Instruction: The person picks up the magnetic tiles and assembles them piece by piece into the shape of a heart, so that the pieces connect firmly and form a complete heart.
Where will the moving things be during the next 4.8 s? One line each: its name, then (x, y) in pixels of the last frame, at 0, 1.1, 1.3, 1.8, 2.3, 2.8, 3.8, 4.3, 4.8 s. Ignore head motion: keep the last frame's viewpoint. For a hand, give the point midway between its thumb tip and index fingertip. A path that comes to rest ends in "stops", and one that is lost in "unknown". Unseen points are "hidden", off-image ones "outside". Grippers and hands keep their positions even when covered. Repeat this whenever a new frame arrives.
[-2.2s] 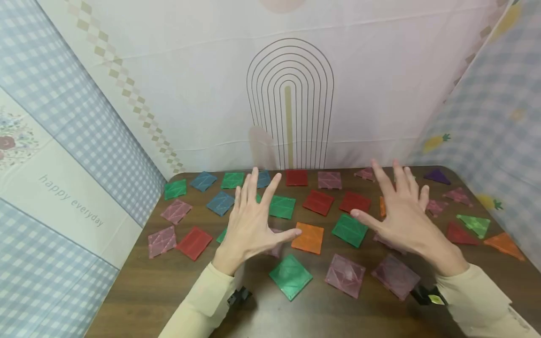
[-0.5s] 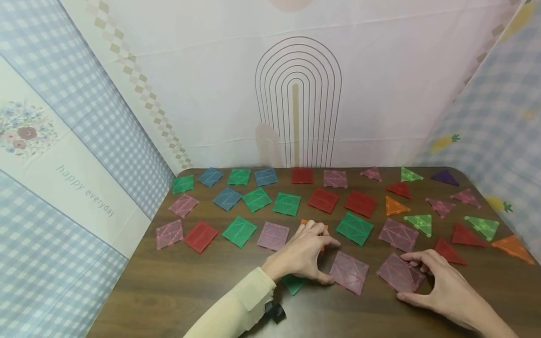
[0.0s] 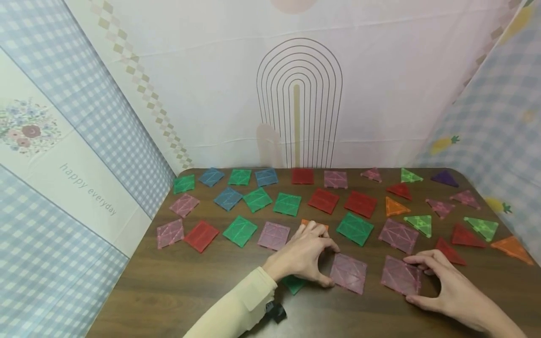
pink square magnetic tile: (348, 272) (350, 274) (351, 276) (349, 289) (348, 288) (342, 292) (346, 300) stops
pink square magnetic tile: (401, 276) (385, 277) (387, 279) (386, 289) (386, 289) (379, 293) (380, 293) (383, 304) (383, 304)
orange square magnetic tile: (315, 230) (315, 230) (314, 234) (320, 242) (326, 246) (337, 257) (338, 258) (340, 265) (340, 265)
left hand: (338, 268) (319, 238) (311, 232) (315, 240) (318, 243) (327, 255) (322, 258) (325, 260) (325, 262)
right hand: (405, 278) (386, 276) (387, 278) (386, 287) (386, 287) (380, 291) (378, 291) (401, 249) (407, 235)

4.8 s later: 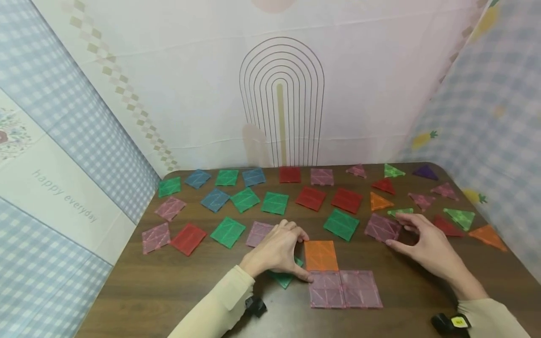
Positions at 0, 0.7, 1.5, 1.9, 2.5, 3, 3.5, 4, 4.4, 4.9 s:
pink square magnetic tile: (382, 229) (375, 249) (358, 264) stops
green square magnetic tile: (341, 224) (341, 224) (341, 224) (341, 224) (351, 227) (359, 242) stops
green square magnetic tile: (283, 277) (283, 277) (283, 277) (283, 277) (283, 277) (283, 277) (283, 277) (283, 277) (286, 267) (287, 244)
left hand: (312, 259) (313, 261) (316, 267) (316, 267) (316, 267) (316, 266) (316, 266) (279, 261) (280, 263) (278, 241)
right hand: (391, 228) (382, 249) (367, 235) (354, 224) (362, 228) (372, 240) stops

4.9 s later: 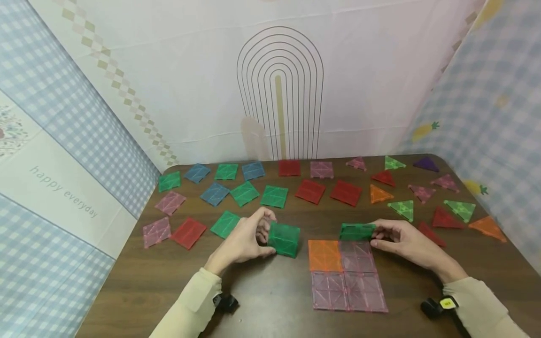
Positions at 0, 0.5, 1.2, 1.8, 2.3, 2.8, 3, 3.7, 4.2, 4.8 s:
pink square magnetic tile: (330, 291) (330, 291) (330, 291) (327, 289) (315, 270) stops
pink square magnetic tile: (365, 292) (365, 292) (365, 292) (362, 291) (347, 269) stops
orange square magnetic tile: (325, 255) (325, 255) (325, 255) (324, 254) (311, 238) stops
pink square magnetic tile: (357, 256) (357, 256) (357, 256) (356, 256) (341, 238) stops
green square magnetic tile: (358, 232) (357, 232) (356, 232) (356, 232) (339, 216) stops
green square magnetic tile: (284, 239) (306, 224) (325, 231) (324, 231) (310, 216) stops
red square magnetic tile: (346, 192) (346, 192) (346, 192) (346, 192) (346, 192) (346, 192) (346, 192) (376, 193) (368, 229) (359, 229)
left hand: (277, 235) (299, 224) (310, 243) (310, 245) (300, 230) (298, 230) (298, 231) (298, 231) (299, 231) (295, 228)
right hand: (369, 237) (370, 238) (371, 242) (370, 245) (357, 225) (351, 190) (348, 190) (375, 194) (370, 227) (360, 228)

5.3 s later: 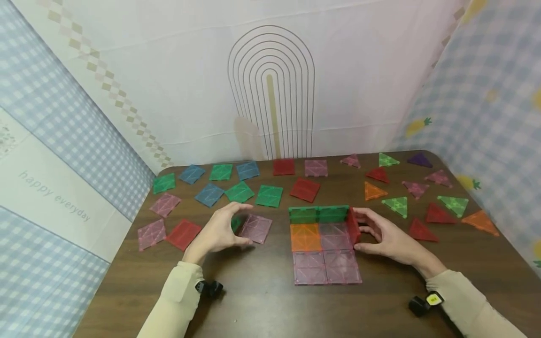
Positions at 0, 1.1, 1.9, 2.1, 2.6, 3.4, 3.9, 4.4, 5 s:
pink square magnetic tile: (309, 268) (309, 268) (309, 268) (309, 268) (302, 264) (297, 265) stops
pink square magnetic tile: (341, 267) (341, 267) (341, 267) (341, 267) (334, 263) (328, 261) stops
orange square magnetic tile: (305, 237) (305, 237) (305, 237) (305, 237) (299, 234) (292, 235) stops
pink square magnetic tile: (335, 236) (335, 236) (335, 236) (335, 236) (327, 232) (319, 231) stops
green square magnetic tile: (333, 213) (333, 213) (333, 213) (333, 213) (325, 211) (316, 211) stops
green square magnetic tile: (303, 214) (303, 214) (303, 214) (303, 214) (296, 213) (288, 214) (288, 214) (285, 216) (284, 216)
red square magnetic tile: (353, 226) (352, 227) (353, 226) (353, 227) (344, 224) (336, 222) (336, 222) (333, 222) (332, 220)
pink square magnetic tile: (255, 229) (262, 233) (287, 228) (289, 228) (281, 226) (275, 227) (273, 229) stops
red square magnetic tile: (305, 190) (305, 190) (305, 190) (305, 190) (305, 190) (305, 190) (305, 190) (305, 189) (332, 198)
left hand: (255, 224) (260, 227) (290, 225) (292, 228) (287, 228) (280, 229) (278, 232) stops
right hand: (354, 227) (354, 227) (353, 227) (353, 227) (345, 224) (344, 203) (326, 187) (314, 190) (339, 199)

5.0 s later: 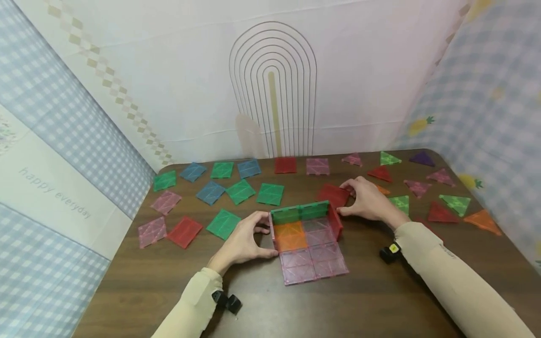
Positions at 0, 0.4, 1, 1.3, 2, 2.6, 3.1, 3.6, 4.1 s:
red square magnetic tile: (334, 196) (352, 195) (351, 249) (346, 249) stops
pink square magnetic tile: (318, 166) (318, 166) (318, 166) (318, 166) (318, 166) (318, 166) (331, 182) (332, 185) (359, 184)
right hand: (340, 198) (358, 204) (351, 251) (348, 253) (352, 202) (329, 171) (337, 186) (335, 182) (356, 184)

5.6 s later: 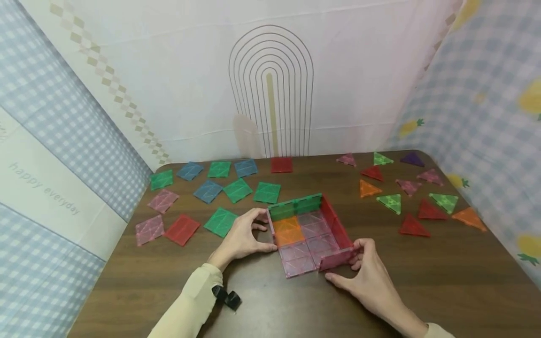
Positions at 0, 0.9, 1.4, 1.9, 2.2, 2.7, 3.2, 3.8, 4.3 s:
pink square magnetic tile: (297, 259) (318, 247) stops
pink square magnetic tile: (324, 248) (348, 244) stops
orange square magnetic tile: (288, 231) (317, 220) stops
pink square magnetic tile: (314, 224) (344, 221) stops
green square magnetic tile: (308, 203) (345, 200) stops
green square magnetic tile: (282, 210) (317, 199) stops
red square magnetic tile: (328, 212) (363, 211) stops
pink square magnetic tile: (271, 226) (301, 209) stops
red square magnetic tile: (341, 236) (369, 237) stops
pink square magnetic tile: (338, 258) (356, 258) stops
green square magnetic tile: (267, 192) (267, 192) (267, 193) (268, 210) (290, 234) (302, 239) stops
green square magnetic tile: (221, 222) (221, 222) (221, 222) (221, 222) (221, 222) (221, 222) (221, 222) (228, 221) (250, 225)
left hand: (275, 229) (287, 196) (265, 192) (270, 203) (290, 227) (300, 228) (246, 204) (222, 223) (245, 223)
right hand: (342, 259) (371, 202) stops

